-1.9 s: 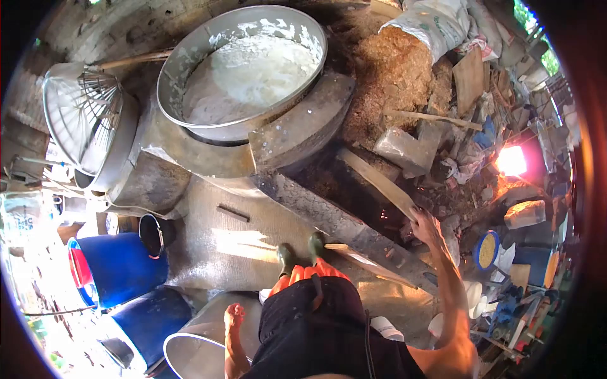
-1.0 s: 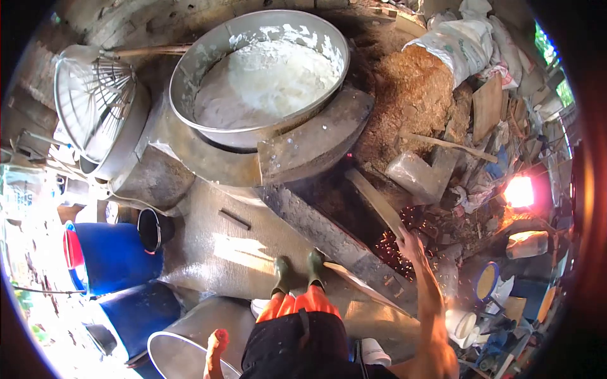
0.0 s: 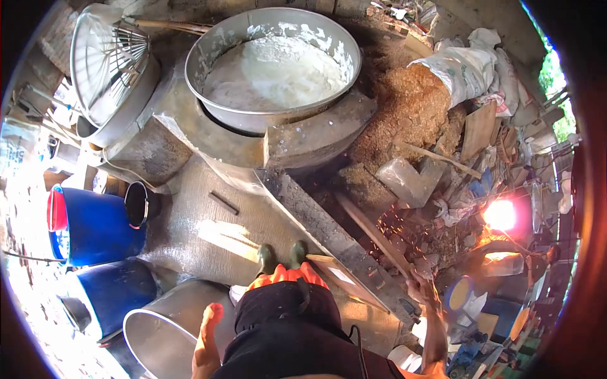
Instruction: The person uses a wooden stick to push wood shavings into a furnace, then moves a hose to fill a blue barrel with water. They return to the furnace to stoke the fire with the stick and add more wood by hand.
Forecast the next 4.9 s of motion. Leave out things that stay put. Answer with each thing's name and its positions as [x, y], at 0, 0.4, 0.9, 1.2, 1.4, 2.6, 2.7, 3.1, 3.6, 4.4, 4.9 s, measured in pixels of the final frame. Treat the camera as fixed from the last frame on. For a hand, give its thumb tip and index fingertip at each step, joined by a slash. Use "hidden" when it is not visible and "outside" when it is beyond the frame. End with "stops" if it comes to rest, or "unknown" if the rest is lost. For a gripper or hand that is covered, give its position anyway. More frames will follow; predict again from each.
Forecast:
long flat wooden stick: [377, 237] [383, 233] [378, 183] [376, 214] [391, 188] [382, 213] [379, 204] [361, 237] [389, 236] [370, 241] [351, 251]
left hand: [222, 304]/[222, 310] [219, 287]/[220, 287] [221, 295]/[221, 295] [225, 305]/[224, 306] [227, 291]/[227, 293] [225, 295]/[225, 296] [230, 295]/[229, 299] [218, 288]/[219, 290] [198, 263]/[196, 261] [201, 294]/[200, 295] [195, 281]/[193, 280]
right hand: [411, 279]/[413, 269] [403, 275]/[400, 270] [371, 201]/[370, 207] [381, 263]/[383, 245] [389, 244]/[397, 225] [382, 253]/[388, 234] [374, 239]/[382, 224] [368, 299]/[372, 277] [356, 302]/[372, 289] [344, 282]/[363, 272] [303, 285]/[308, 286]

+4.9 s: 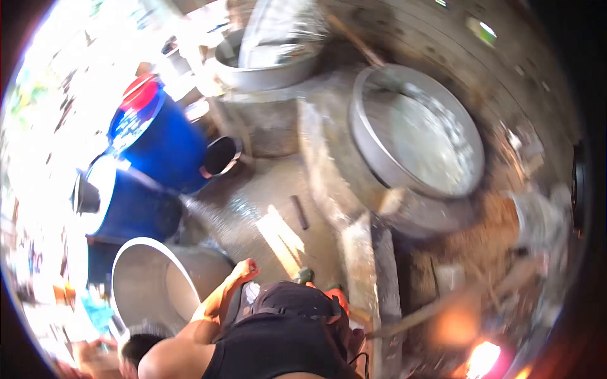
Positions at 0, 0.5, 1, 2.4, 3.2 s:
long flat wooden stick: [417, 316] [437, 306] [437, 300] stops
dark water hose with valve: [85, 114] [85, 114] [85, 114] [85, 114] [79, 101]
left hand: [259, 268]/[255, 265] [253, 293]/[249, 293] [250, 297]/[250, 298] [137, 188]/[137, 188] [96, 125]/[91, 125]
right hand: [351, 325]/[353, 328] [363, 295]/[366, 298] [357, 232]/[359, 230] [258, 168]/[258, 171] [217, 208]/[218, 209]

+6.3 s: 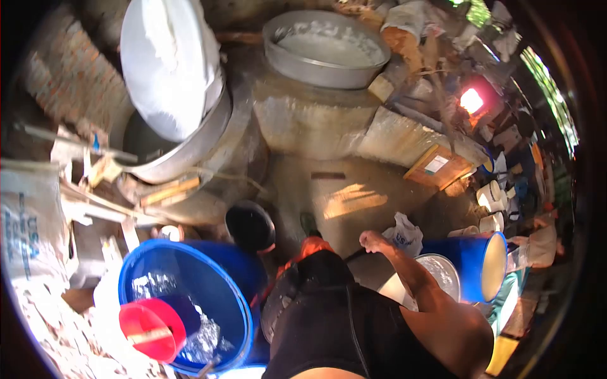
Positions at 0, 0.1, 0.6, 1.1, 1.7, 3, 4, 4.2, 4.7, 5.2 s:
dark water hose with valve: [204, 370] outside outside outside outside [193, 378] [209, 363] hidden hidden hidden
left hand: outside/[194, 378] outside outside outside outside outside [201, 360]/[192, 354] [218, 332]/[207, 324] [308, 266]/[304, 249] [321, 239]/[326, 221]
right hand: [363, 240]/[362, 243] [359, 237]/[358, 239] [351, 242]/[351, 241] [349, 233]/[347, 233] [346, 235]/[346, 234] [343, 231]/[342, 233] [348, 231]/[346, 232] [353, 227]/[349, 228] [377, 220]/[375, 217] [406, 224]/[406, 224]

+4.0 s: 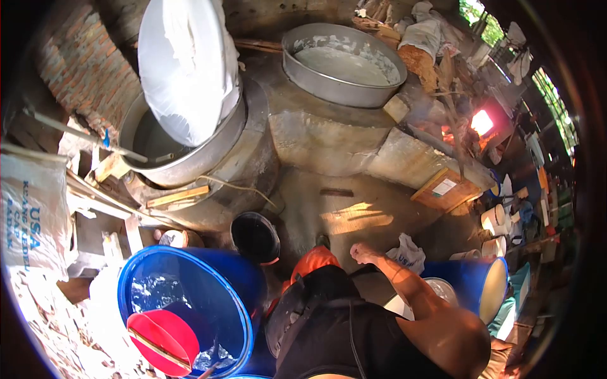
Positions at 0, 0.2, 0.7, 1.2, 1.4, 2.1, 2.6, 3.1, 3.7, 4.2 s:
left hand: [198, 368]/[190, 361] [219, 343]/[208, 335] [314, 286]/[311, 270] [328, 260]/[335, 243] [318, 241]/[334, 223] [296, 184]/[318, 162] [277, 191]/[278, 181] [284, 197]/[280, 198] [290, 171]/[286, 172] [281, 194]/[281, 195]
right hand: [354, 252]/[352, 253] [359, 248]/[355, 248] [383, 242]/[381, 239] [412, 248]/[411, 248] [413, 255]/[416, 246] [404, 221]/[409, 185] [399, 234]/[405, 224] [366, 258]/[367, 253] [372, 245]/[373, 241] [370, 249]/[368, 244]

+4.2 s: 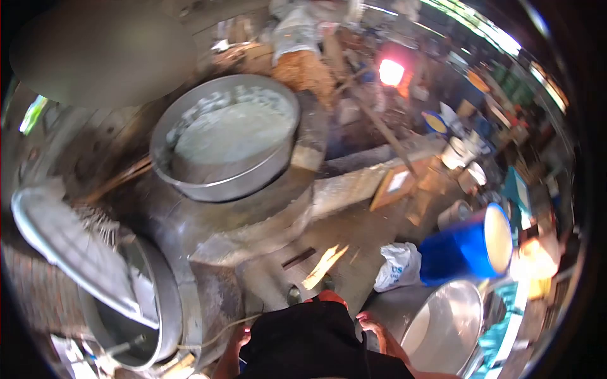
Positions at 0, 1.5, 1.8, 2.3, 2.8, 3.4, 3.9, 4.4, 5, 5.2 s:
left hand: [250, 328]/[251, 328] [247, 322]/[246, 322] [256, 309]/[254, 310] [284, 314]/[282, 316] [269, 305]/[270, 309] [276, 307]/[276, 311] [279, 311]/[268, 309] [279, 310]/[275, 312] [277, 306]/[276, 310] [278, 305]/[276, 309]
right hand: [359, 320]/[355, 316] [367, 310]/[360, 307] [370, 283]/[365, 281] [361, 235]/[358, 235] [361, 240]/[358, 240] [370, 248]/[366, 247] [372, 244]/[369, 242] [371, 246]/[367, 244] [372, 243]/[368, 241] [371, 240]/[367, 241]

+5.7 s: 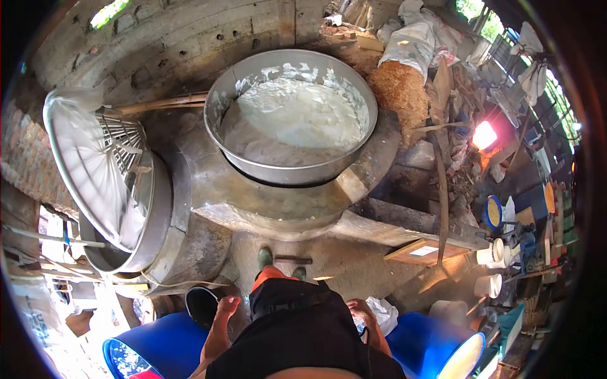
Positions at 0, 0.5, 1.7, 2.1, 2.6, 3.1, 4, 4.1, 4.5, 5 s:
left hand: [239, 297]/[236, 298] [238, 300]/[235, 302] [234, 298]/[233, 299] [235, 295]/[234, 296] [234, 295]/[235, 300] [234, 296]/[234, 301] [226, 294]/[226, 299] [223, 294]/[222, 296] [205, 299]/[206, 303] [203, 312]/[204, 313]
right hand: [348, 309]/[345, 303] [355, 301]/[352, 298] [355, 299]/[350, 296] [354, 302]/[354, 295] [352, 302]/[352, 301] [356, 298]/[357, 300] [346, 315]/[342, 308] [342, 315]/[338, 309] [321, 316]/[319, 310] [306, 337]/[303, 332]

